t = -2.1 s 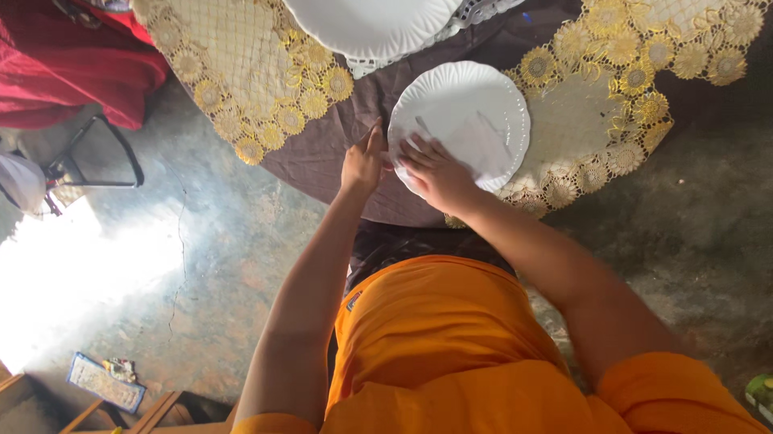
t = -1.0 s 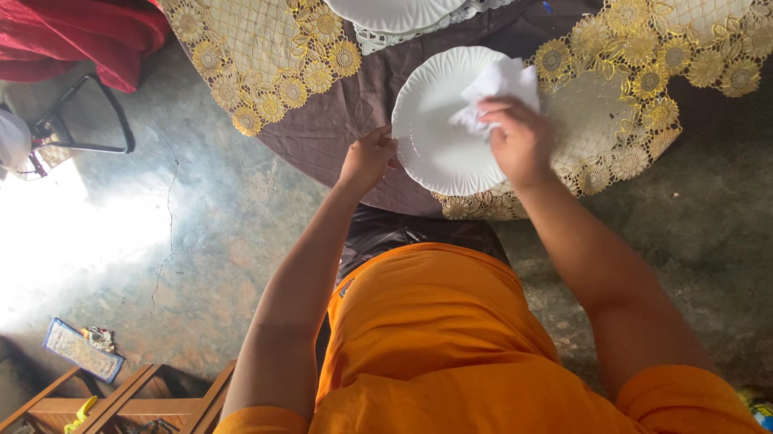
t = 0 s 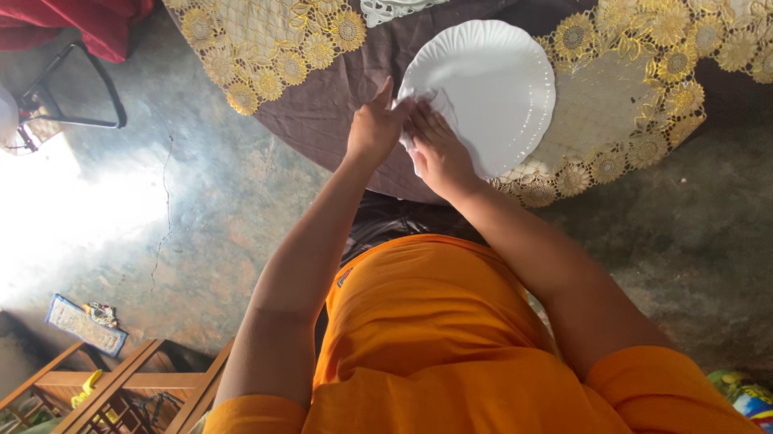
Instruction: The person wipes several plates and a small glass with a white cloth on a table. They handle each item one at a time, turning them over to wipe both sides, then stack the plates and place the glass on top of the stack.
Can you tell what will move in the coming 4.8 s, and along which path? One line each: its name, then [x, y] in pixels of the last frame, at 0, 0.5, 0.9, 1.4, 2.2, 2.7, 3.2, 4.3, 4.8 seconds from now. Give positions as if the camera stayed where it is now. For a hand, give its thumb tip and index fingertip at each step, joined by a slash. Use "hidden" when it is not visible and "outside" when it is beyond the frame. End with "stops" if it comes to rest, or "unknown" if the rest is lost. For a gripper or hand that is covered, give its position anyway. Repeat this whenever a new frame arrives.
white cloth: [423, 121] [482, 147] [529, 50] [479, 24] [452, 143] [437, 78] [445, 65] [435, 51] [505, 121]
left hand: [409, 101]/[386, 77] [414, 117]/[401, 67] [417, 121]/[404, 68] [414, 116]/[404, 66] [413, 110]/[410, 66] [402, 110]/[398, 66] [398, 82]/[399, 64] [411, 117]/[401, 65] [401, 116]/[392, 69]
right hand: [413, 146]/[406, 120] [482, 173]/[469, 155] [502, 87]/[502, 56] [468, 64]/[460, 37] [450, 167]/[441, 143] [422, 124]/[417, 85] [427, 111]/[432, 72] [432, 85]/[425, 63] [482, 154]/[473, 127]

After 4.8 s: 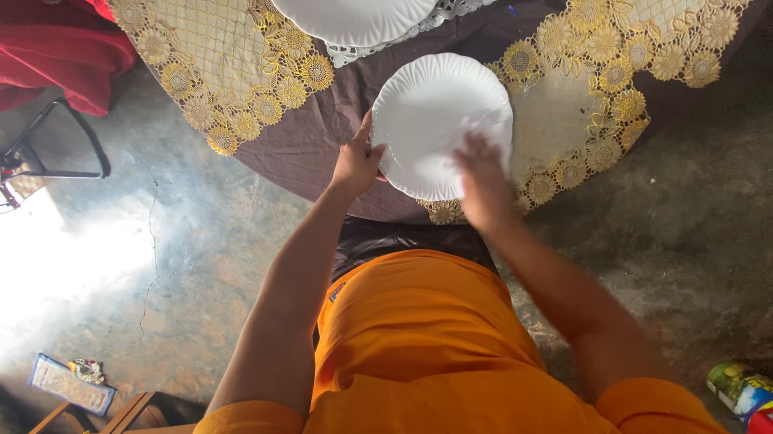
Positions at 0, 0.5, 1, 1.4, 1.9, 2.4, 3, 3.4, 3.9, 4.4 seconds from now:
white scalloped plate: [442, 127] [447, 134] [450, 138] [459, 143] [476, 144] [462, 138] [487, 133] [531, 160] [467, 175] [425, 211]
white cloth: [481, 145] [472, 100] [417, 185] [471, 133] [517, 177] [501, 195] [539, 194] [663, 108] [536, 104] [416, 146]
left hand: [383, 150]/[370, 108] [386, 155]/[375, 114] [369, 132]/[383, 133] [377, 150]/[390, 150] [395, 182]/[405, 166] [427, 222]/[459, 169] [447, 193]/[488, 168] [479, 169]/[494, 150] [418, 187]/[436, 164] [404, 234]/[415, 205]
right hand: [464, 177]/[452, 153] [445, 125]/[457, 90] [417, 209]/[407, 180] [447, 144]/[465, 112] [493, 200]/[500, 175] [515, 176]/[525, 173] [559, 160]/[555, 154] [651, 136]/[652, 85] [508, 134]/[542, 35] [433, 158]/[432, 56]

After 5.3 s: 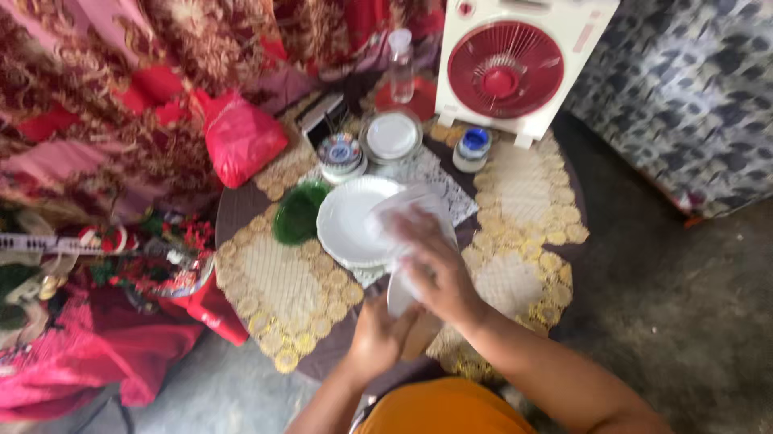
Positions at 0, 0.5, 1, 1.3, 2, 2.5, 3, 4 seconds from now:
white scalloped plate: [419, 265] [422, 264] [409, 272] [405, 262] [398, 251] [416, 227] [402, 235] [424, 256]
white cloth: [405, 219] [457, 224] [396, 197] [390, 201] [419, 269] [393, 235] [460, 231] [459, 219]
left hand: [417, 306]/[418, 296] [407, 300]/[415, 293] [386, 287]/[397, 289] [348, 290]/[373, 283] [322, 278]/[362, 267] [352, 246]/[387, 242] [332, 250]/[361, 233] [405, 283]/[415, 283]
right hand: [410, 254]/[400, 240] [453, 193]/[447, 203] [399, 221]/[398, 195] [383, 252]/[377, 221] [423, 306]/[408, 275] [395, 260]/[397, 217] [472, 240]/[461, 215] [463, 225]/[450, 222]

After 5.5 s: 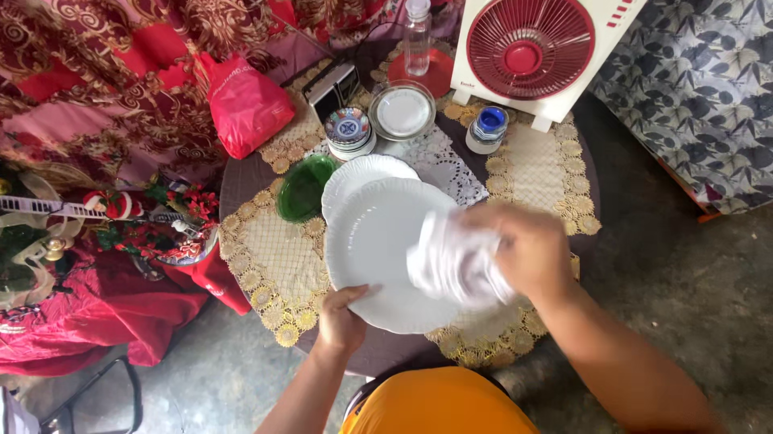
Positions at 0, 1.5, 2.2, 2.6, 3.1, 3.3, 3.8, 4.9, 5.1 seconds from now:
white scalloped plate: [397, 254] [384, 247] [437, 275] [433, 271] [391, 245] [386, 236] [384, 200] [376, 197] [376, 196]
white cloth: [459, 259] [411, 252] [364, 248] [441, 215] [475, 296] [461, 284] [443, 234] [433, 231] [434, 231]
left hand: [361, 290]/[375, 273] [316, 276]/[354, 258] [372, 280]/[398, 267] [366, 287]/[393, 271] [345, 281]/[362, 263] [344, 265]/[364, 251] [348, 220]/[366, 250] [350, 218]/[348, 244] [353, 219]/[349, 245]
right hand: [479, 238]/[462, 224] [410, 277]/[404, 265] [378, 275]/[362, 244] [446, 215]/[442, 194] [457, 273]/[452, 277] [443, 258]/[438, 256] [431, 214]/[433, 211] [417, 213]/[432, 205] [416, 211]/[431, 205]

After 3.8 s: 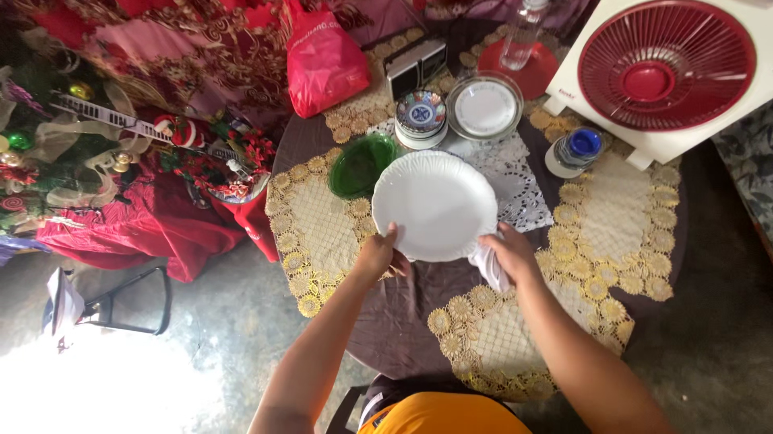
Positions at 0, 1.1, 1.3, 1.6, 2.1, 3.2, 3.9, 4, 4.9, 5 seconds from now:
white scalloped plate: [435, 206] [426, 199] [427, 198] [426, 199] [421, 214] stops
white cloth: [489, 263] [478, 253] [479, 254] [482, 252] [503, 294] [514, 308] stops
stack of small bowls: [574, 154] [574, 154] [574, 154] [574, 154] [574, 154] [574, 154] [569, 174] [568, 174] [575, 183] [577, 193]
small blue glass: [585, 142] [585, 142] [585, 142] [585, 142] [585, 142] [585, 142] [573, 165] [572, 165] [578, 181] [581, 193]
left hand: [390, 221]/[401, 257] [393, 217]/[383, 241] [396, 218]/[384, 243] [395, 219]/[388, 244] [377, 233]/[377, 268] [510, 218]/[509, 225] [544, 167]/[518, 179] [545, 166]/[521, 178] [554, 178]/[534, 181] [553, 193]/[533, 194]
right hand: [483, 239]/[485, 233] [466, 229]/[484, 222] [465, 227]/[484, 222] [468, 225]/[499, 217] [501, 275]/[516, 274] [585, 194]/[579, 201] [589, 166]/[577, 174] [589, 165]/[577, 174] [591, 183]/[575, 186] [596, 194]/[577, 194]

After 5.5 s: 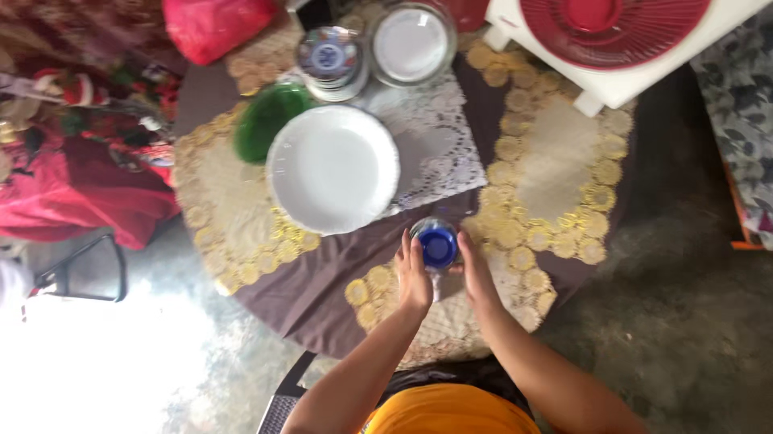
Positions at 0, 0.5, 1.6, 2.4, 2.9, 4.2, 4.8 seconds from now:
white cloth: [437, 285] [437, 285] [397, 275] [424, 284] [413, 306] [366, 319] [362, 311]
stack of small bowls: [434, 242] [319, 295] [298, 296] [323, 312] stops
small blue glass: [436, 247] [318, 298] [309, 299] [325, 309] [328, 301] [324, 307] [314, 320]
left hand: [417, 250]/[407, 233] [303, 292]/[304, 280] [292, 303]/[274, 278] [335, 332]/[327, 323] [314, 309]/[317, 304] [292, 306]/[309, 288] [309, 358]/[299, 308]
right hand: [463, 237]/[452, 226] [343, 280]/[345, 269] [375, 288]/[381, 284] [433, 301]/[443, 298] [408, 325]/[412, 321] [344, 321]/[342, 315] [325, 343]/[330, 336]

